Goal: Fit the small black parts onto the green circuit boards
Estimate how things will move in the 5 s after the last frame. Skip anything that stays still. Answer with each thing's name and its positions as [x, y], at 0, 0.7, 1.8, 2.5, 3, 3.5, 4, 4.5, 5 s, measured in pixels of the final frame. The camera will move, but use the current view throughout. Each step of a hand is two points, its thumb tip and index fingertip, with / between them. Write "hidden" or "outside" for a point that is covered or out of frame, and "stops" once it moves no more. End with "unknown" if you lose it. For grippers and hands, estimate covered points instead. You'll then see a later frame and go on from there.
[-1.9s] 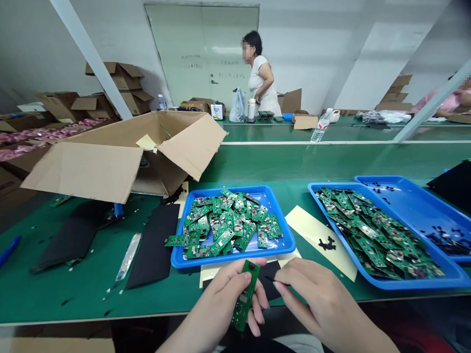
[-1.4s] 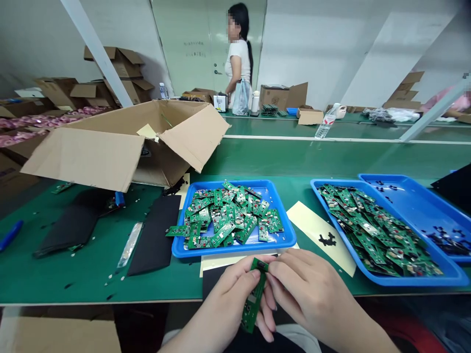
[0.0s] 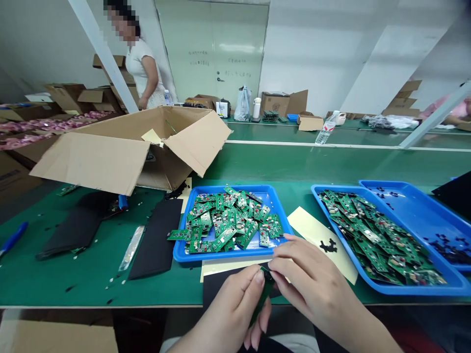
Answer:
green circuit board: [263, 292] [264, 280] [265, 287] [270, 296] [266, 279] [260, 267] [257, 261] [261, 275] [262, 283]
black foam strip: [267, 272] [286, 254] [296, 315] [299, 315] [270, 271] [265, 267] [288, 307] [298, 319] [263, 280]
left hand: [268, 268]/[268, 314] [272, 296]/[279, 261] [263, 295]/[266, 263] [283, 321]/[280, 278] [269, 296]/[272, 261] [267, 284]/[261, 256] [260, 275]/[257, 256] [268, 296]/[267, 269] [274, 306]/[269, 266]
right hand: [279, 266]/[272, 276] [345, 216]/[336, 206] [278, 304]/[259, 275] [279, 295]/[265, 269] [276, 272]/[262, 263] [278, 272]/[265, 271] [266, 295]/[270, 300] [271, 289]/[276, 296] [277, 274]/[264, 281]

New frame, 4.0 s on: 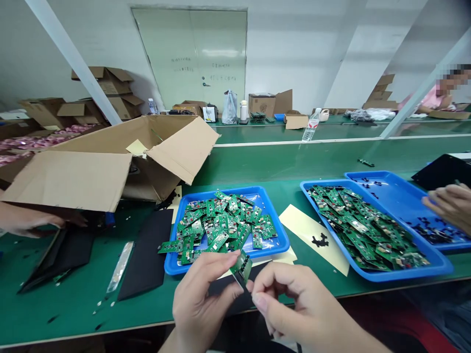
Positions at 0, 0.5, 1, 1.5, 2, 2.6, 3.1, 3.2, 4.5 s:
green circuit board: [241, 270] [246, 283] [245, 293] [242, 302] [239, 310] [251, 330] [252, 285] [253, 287] [255, 292]
black foam strip: [274, 314] [284, 325] [246, 290] [240, 271] [247, 277] [266, 291] [281, 271] [279, 320] [290, 324]
left hand: [245, 283]/[241, 264] [253, 305]/[249, 277] [258, 315]/[250, 274] [240, 278]/[259, 268] [247, 276]/[258, 307] [269, 292]/[274, 331] [256, 295]/[273, 269] [260, 300]/[267, 264] [257, 300]/[255, 275]
right hand: [252, 304]/[256, 309] [258, 296]/[262, 303] [259, 282]/[248, 290] [261, 278]/[245, 271] [266, 273]/[251, 271] [263, 279]/[253, 286] [292, 235]/[275, 224] [288, 244]/[275, 274] [263, 293]/[273, 315]

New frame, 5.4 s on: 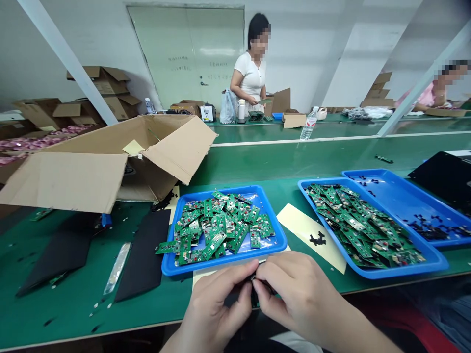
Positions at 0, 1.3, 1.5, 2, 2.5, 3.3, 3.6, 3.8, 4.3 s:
green circuit board: [254, 284] [243, 275] [247, 275] [272, 242] hidden hidden hidden hidden hidden
black foam strip: hidden [278, 288] [281, 287] [297, 248] [282, 249] [258, 249] [242, 262] [241, 276] [239, 284]
green circuit board: hidden hidden hidden hidden hidden [211, 243] [222, 262] [224, 269] [222, 275]
left hand: [247, 285]/[266, 269] [229, 257]/[235, 251] [230, 253]/[236, 255] [241, 247]/[242, 233] [201, 263]/[205, 256] [219, 239]/[219, 241] [241, 260]/[237, 263] [247, 267]/[238, 274] [243, 268]/[233, 281]
right hand: [260, 276]/[263, 297] [252, 301]/[268, 291] [258, 293]/[270, 287] [284, 238]/[290, 246] [341, 190]/[348, 188] [258, 253]/[249, 249] [248, 269]/[235, 258] [252, 264]/[238, 263] [250, 261]/[240, 251]

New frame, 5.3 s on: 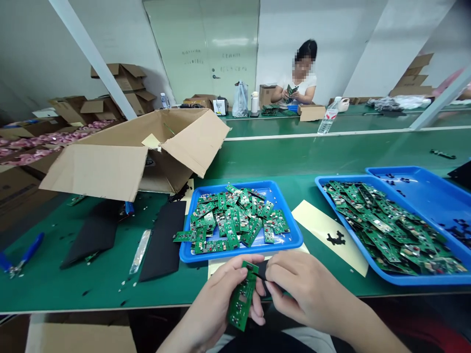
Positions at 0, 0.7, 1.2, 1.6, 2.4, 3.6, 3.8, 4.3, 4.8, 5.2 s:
black foam strip: [263, 272] [261, 273] [260, 273] [264, 265] [261, 248] [262, 250] [258, 254] [259, 255] [256, 251] [257, 263]
green circuit board: [242, 296] [250, 299] [250, 298] [250, 298] [251, 296] [256, 288] [259, 295] [262, 308] [261, 302] [250, 266]
left hand: [253, 267]/[264, 259] [259, 270]/[272, 258] [259, 264]/[273, 257] [257, 263]/[268, 256] [258, 263]/[268, 250] [264, 288]/[262, 255] [266, 292]/[258, 264] [267, 303]/[261, 283] [268, 297]/[257, 278] [254, 274]/[254, 260]
right hand: [274, 278]/[275, 297] [275, 276]/[276, 295] [273, 274]/[274, 294] [274, 262]/[280, 281] [283, 248]/[276, 239] [270, 269]/[265, 261] [269, 266]/[262, 263] [268, 270]/[261, 277] [267, 269]/[259, 273] [285, 264]/[273, 277]

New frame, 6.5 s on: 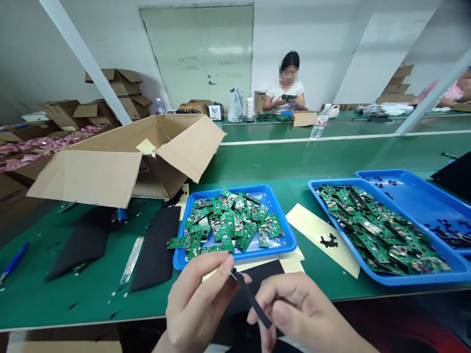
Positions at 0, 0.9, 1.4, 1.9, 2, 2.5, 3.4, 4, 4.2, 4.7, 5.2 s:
black foam strip: [252, 300] [250, 288] [248, 282] [251, 268] [250, 270] [253, 271] [255, 260] [260, 283] [257, 282] [258, 285] [259, 281]
green circuit board: [235, 276] [245, 289] [247, 289] [245, 298] [241, 295] [240, 283] [251, 262] [256, 286] [252, 285] [256, 291] [255, 284]
left hand: [229, 274]/[239, 267] [266, 328]/[253, 282] [259, 320]/[256, 278] [246, 293]/[264, 302] [239, 281]/[257, 307] [244, 275]/[250, 305] [249, 275]/[259, 256] [236, 288]/[252, 282] [241, 290]/[251, 283] [255, 299]/[252, 284] [264, 308]/[257, 277]
right hand: [270, 311]/[254, 328] [258, 299]/[270, 315] [259, 275]/[256, 292] [265, 264]/[259, 271] [266, 267]/[259, 274] [273, 264]/[262, 271] [265, 278]/[248, 255] [266, 296]/[266, 304] [263, 301]/[269, 311] [261, 297]/[265, 308] [268, 284]/[266, 299]

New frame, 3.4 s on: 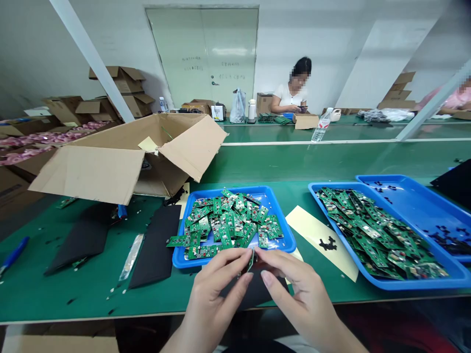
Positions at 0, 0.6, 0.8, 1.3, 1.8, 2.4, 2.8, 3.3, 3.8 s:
black foam strip: [255, 259] [260, 282] [257, 281] [258, 284] [259, 279] [258, 280] [257, 280] [250, 276] [244, 272]
green circuit board: [251, 261] [256, 285] [252, 284] [256, 290] [255, 282] [264, 320] [260, 316] [262, 315] [257, 294]
left hand: [248, 274]/[259, 256] [236, 287]/[252, 281] [240, 289]/[251, 282] [255, 297]/[252, 282] [263, 307]/[257, 276] [260, 313]/[262, 292] [252, 308]/[262, 285] [262, 298]/[269, 291] [254, 286]/[254, 278]
right hand: [265, 277]/[248, 254] [265, 295]/[265, 303] [263, 299]/[268, 309] [261, 295]/[264, 307] [268, 283]/[265, 297] [265, 281]/[248, 280] [266, 297]/[251, 272] [260, 280]/[249, 272] [262, 306]/[248, 275]

